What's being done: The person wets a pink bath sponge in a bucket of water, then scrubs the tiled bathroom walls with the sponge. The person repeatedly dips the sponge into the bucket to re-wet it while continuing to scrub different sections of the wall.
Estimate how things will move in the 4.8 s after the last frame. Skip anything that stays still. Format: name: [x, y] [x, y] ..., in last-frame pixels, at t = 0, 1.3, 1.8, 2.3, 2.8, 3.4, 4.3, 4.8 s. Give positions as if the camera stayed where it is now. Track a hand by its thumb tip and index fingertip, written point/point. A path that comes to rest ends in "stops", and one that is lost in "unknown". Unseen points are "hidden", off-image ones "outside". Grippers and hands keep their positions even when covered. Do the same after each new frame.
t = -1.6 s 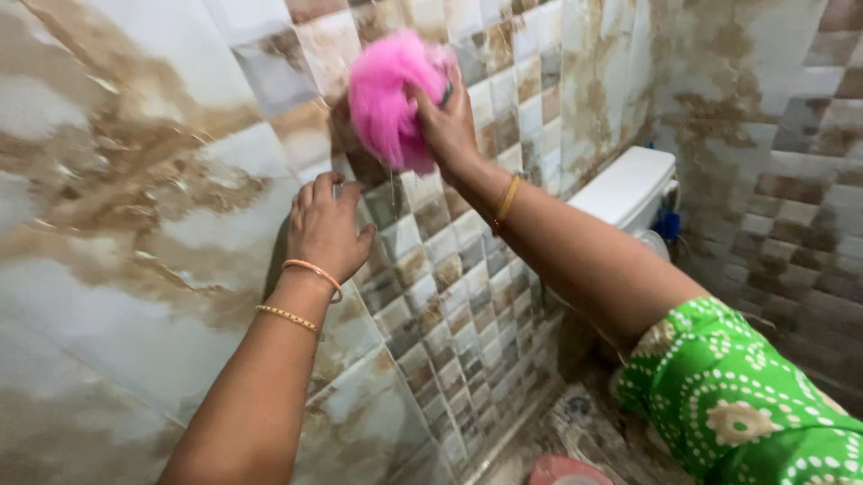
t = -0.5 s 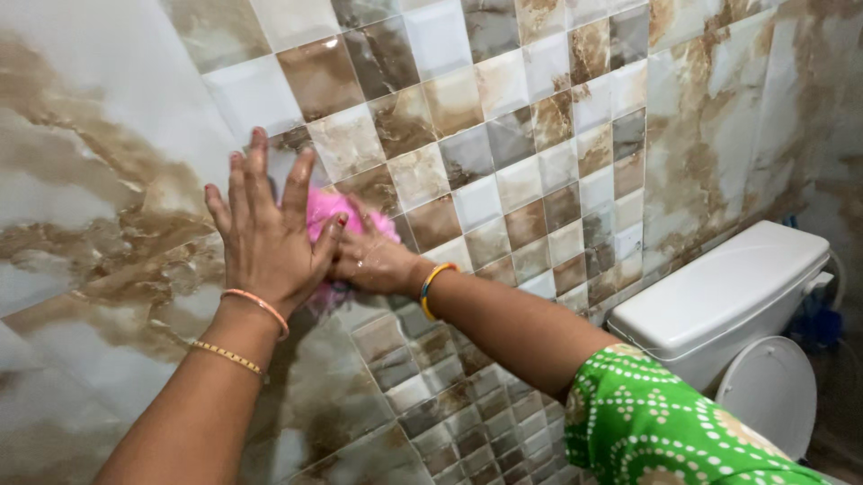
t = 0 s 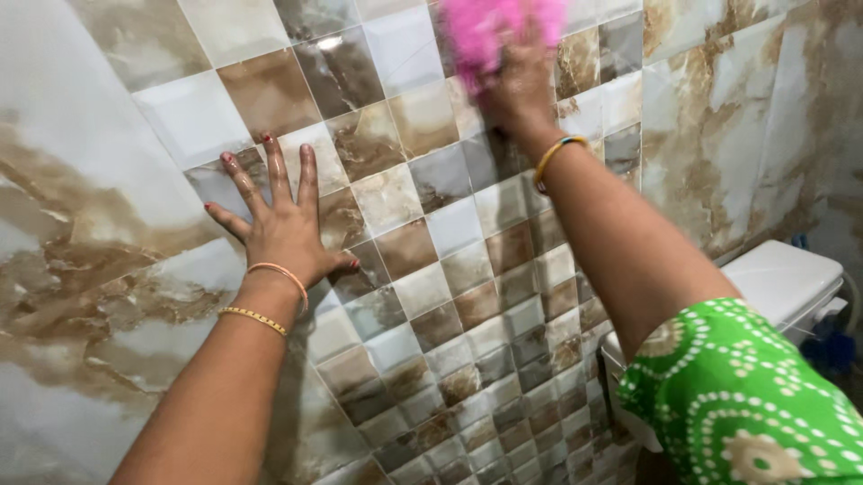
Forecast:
pink mesh bath sponge: [496, 30] [431, 225] [442, 214] [495, 195] [588, 143] [419, 275] [421, 304] [399, 324]
left hand: [357, 265]/[302, 142] [342, 284]/[323, 170] [353, 278]/[316, 169] [399, 269]/[388, 200] [358, 320]/[339, 252] [298, 368]/[286, 346] [308, 317]/[301, 324] [307, 343]/[296, 334]
right hand: [477, 73]/[496, 31] [428, 267]/[424, 232] [445, 258]/[443, 213] [523, 220]/[517, 193] [608, 148]/[602, 137] [448, 272]/[429, 247] [447, 302]/[430, 279] [425, 322]/[408, 292]

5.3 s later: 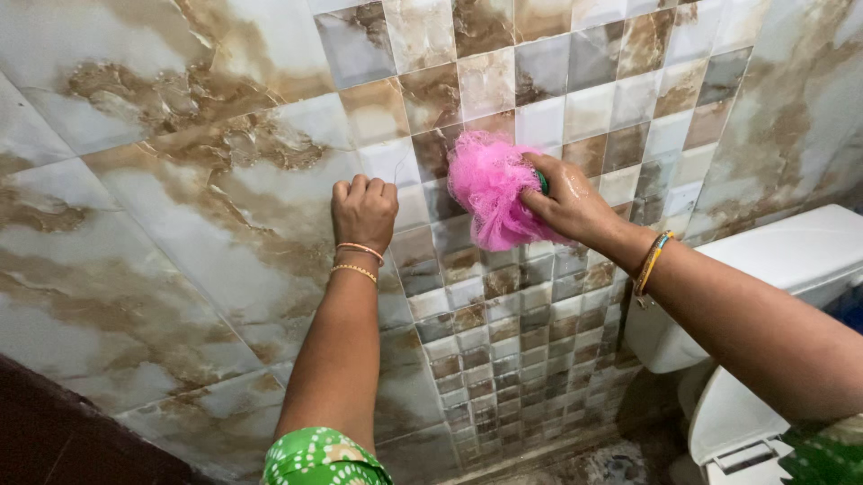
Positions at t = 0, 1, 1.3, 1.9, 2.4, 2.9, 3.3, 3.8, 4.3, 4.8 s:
pink mesh bath sponge: [498, 190] [492, 222] [483, 236] [485, 238] [492, 221] [529, 54] [495, 47] [418, 157] [716, 1] [625, 118]
left hand: [389, 195]/[388, 198] [396, 241]/[389, 186] [381, 360]/[367, 350] [375, 267]/[364, 222] [385, 245]/[391, 221] [381, 192]/[404, 193] [378, 188]/[388, 179] [391, 165]/[393, 161] [514, 134]/[540, 38] [561, 122]/[548, 31]
right hand: [527, 190]/[514, 163] [512, 215]/[500, 189] [500, 227]/[487, 203] [501, 226]/[486, 204] [505, 207]/[493, 185] [552, 72]/[555, 19] [463, 111]/[474, 43] [431, 190]/[397, 166] [674, 47]/[719, 7] [583, 152]/[618, 123]

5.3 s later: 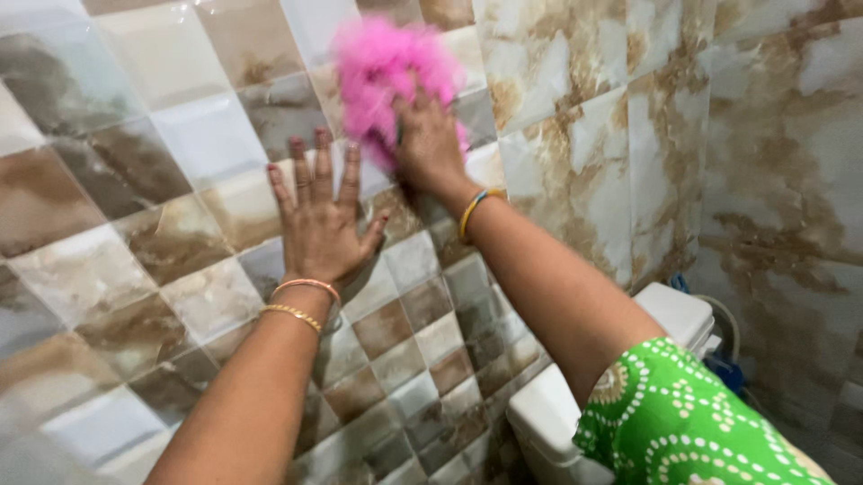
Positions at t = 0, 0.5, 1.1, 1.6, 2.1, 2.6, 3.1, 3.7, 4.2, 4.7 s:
pink mesh bath sponge: [394, 88] [588, 58] [526, 166] [554, 107] [506, 53] outside outside [560, 34] outside [452, 28]
left hand: [388, 213]/[353, 146] [443, 209]/[446, 149] [443, 209]/[440, 144] [443, 209]/[429, 138] [444, 208]/[428, 137] [443, 201]/[438, 140] [445, 202]/[440, 142] [442, 206]/[440, 146] [439, 187]/[436, 144] [443, 121]/[445, 51]
right hand: [379, 137]/[394, 101] [556, 65]/[589, 51] [490, 189]/[526, 175] [527, 129]/[561, 114] [463, 85]/[507, 57] outside outside [523, 45]/[562, 31] [249, 34]/outside unknown

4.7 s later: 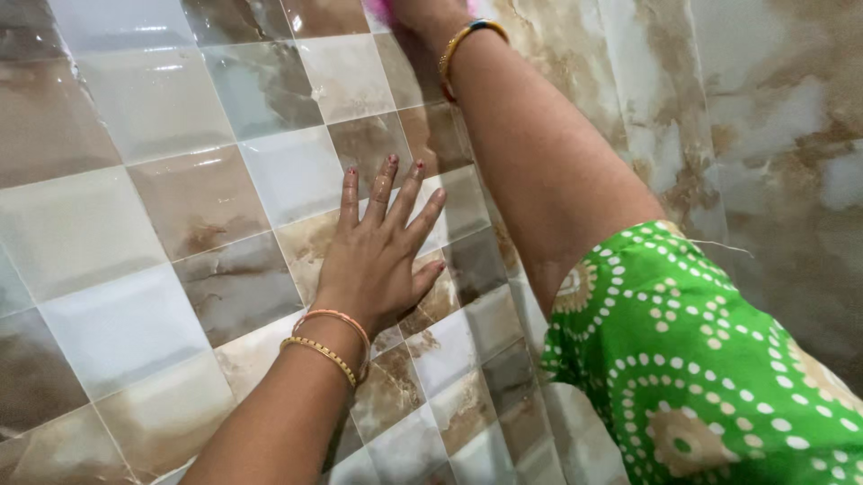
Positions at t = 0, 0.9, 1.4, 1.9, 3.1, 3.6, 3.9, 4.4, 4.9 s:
pink mesh bath sponge: [447, 164] [651, 214] [513, 260] [635, 228] [562, 193] [663, 142] [684, 219] [610, 268] [589, 251]
left hand: [441, 264]/[439, 190] [440, 264]/[443, 194] [490, 306]/[487, 231] [527, 395]/[530, 324] [529, 395]/[533, 323] [530, 392]/[535, 321] [531, 392]/[538, 322] [529, 390]/[534, 320] [526, 379]/[529, 318]

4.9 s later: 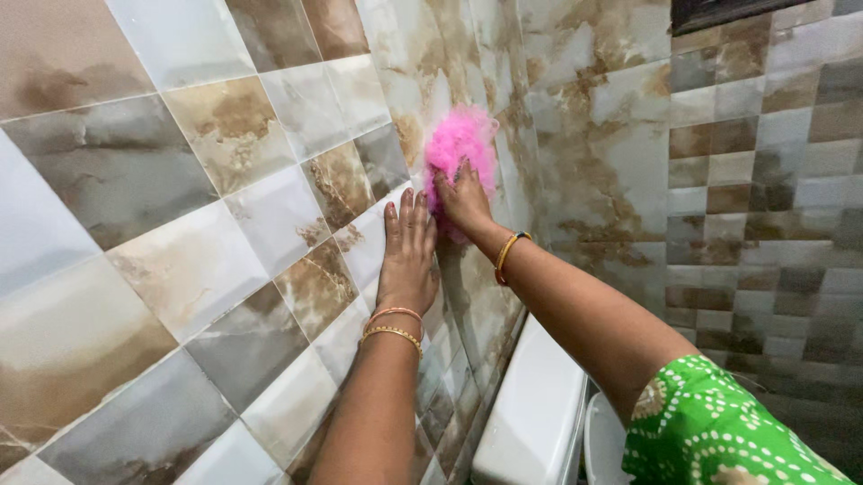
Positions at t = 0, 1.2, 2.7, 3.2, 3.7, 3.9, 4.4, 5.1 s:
pink mesh bath sponge: [460, 156] [447, 19] [521, 105] [491, 125] outside [493, 34] [534, 191] [465, 96]
left hand: [432, 267]/[429, 213] [448, 219]/[444, 160] stops
right hand: [435, 175]/[466, 155] [427, 27]/[448, 12] [507, 95]/[526, 101] [472, 126]/[490, 130] outside [476, 28]/[499, 25] [525, 177]/[540, 187] [445, 116]/[475, 99]

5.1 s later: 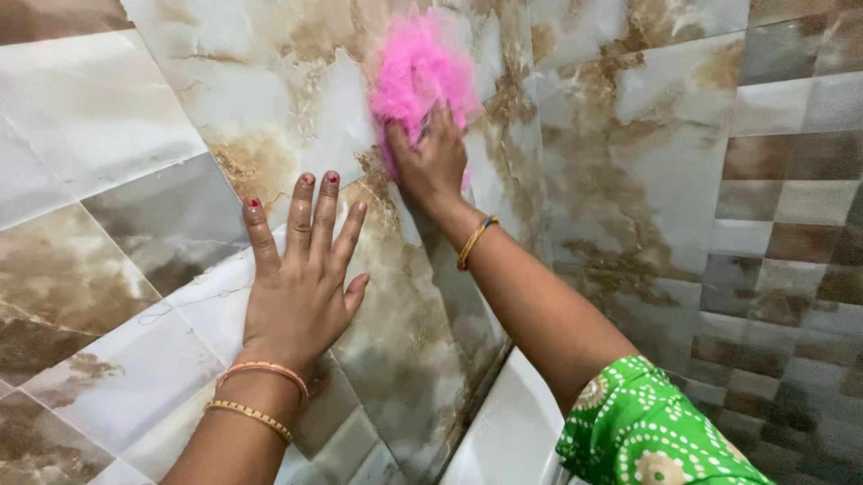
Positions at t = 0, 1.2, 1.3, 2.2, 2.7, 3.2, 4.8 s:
pink mesh bath sponge: [422, 89] outside outside [545, 131] [526, 229] [417, 182] hidden
left hand: [366, 279]/[361, 201] [408, 233]/[411, 162] [410, 234]/[412, 160] [440, 249]/[447, 183] [440, 247]/[452, 181] [367, 298]/[354, 201] [150, 216]/[72, 73]
right hand: [388, 119]/[440, 93] outside outside [534, 134]/[553, 135] [512, 220]/[535, 227] [378, 208]/[415, 168] unknown

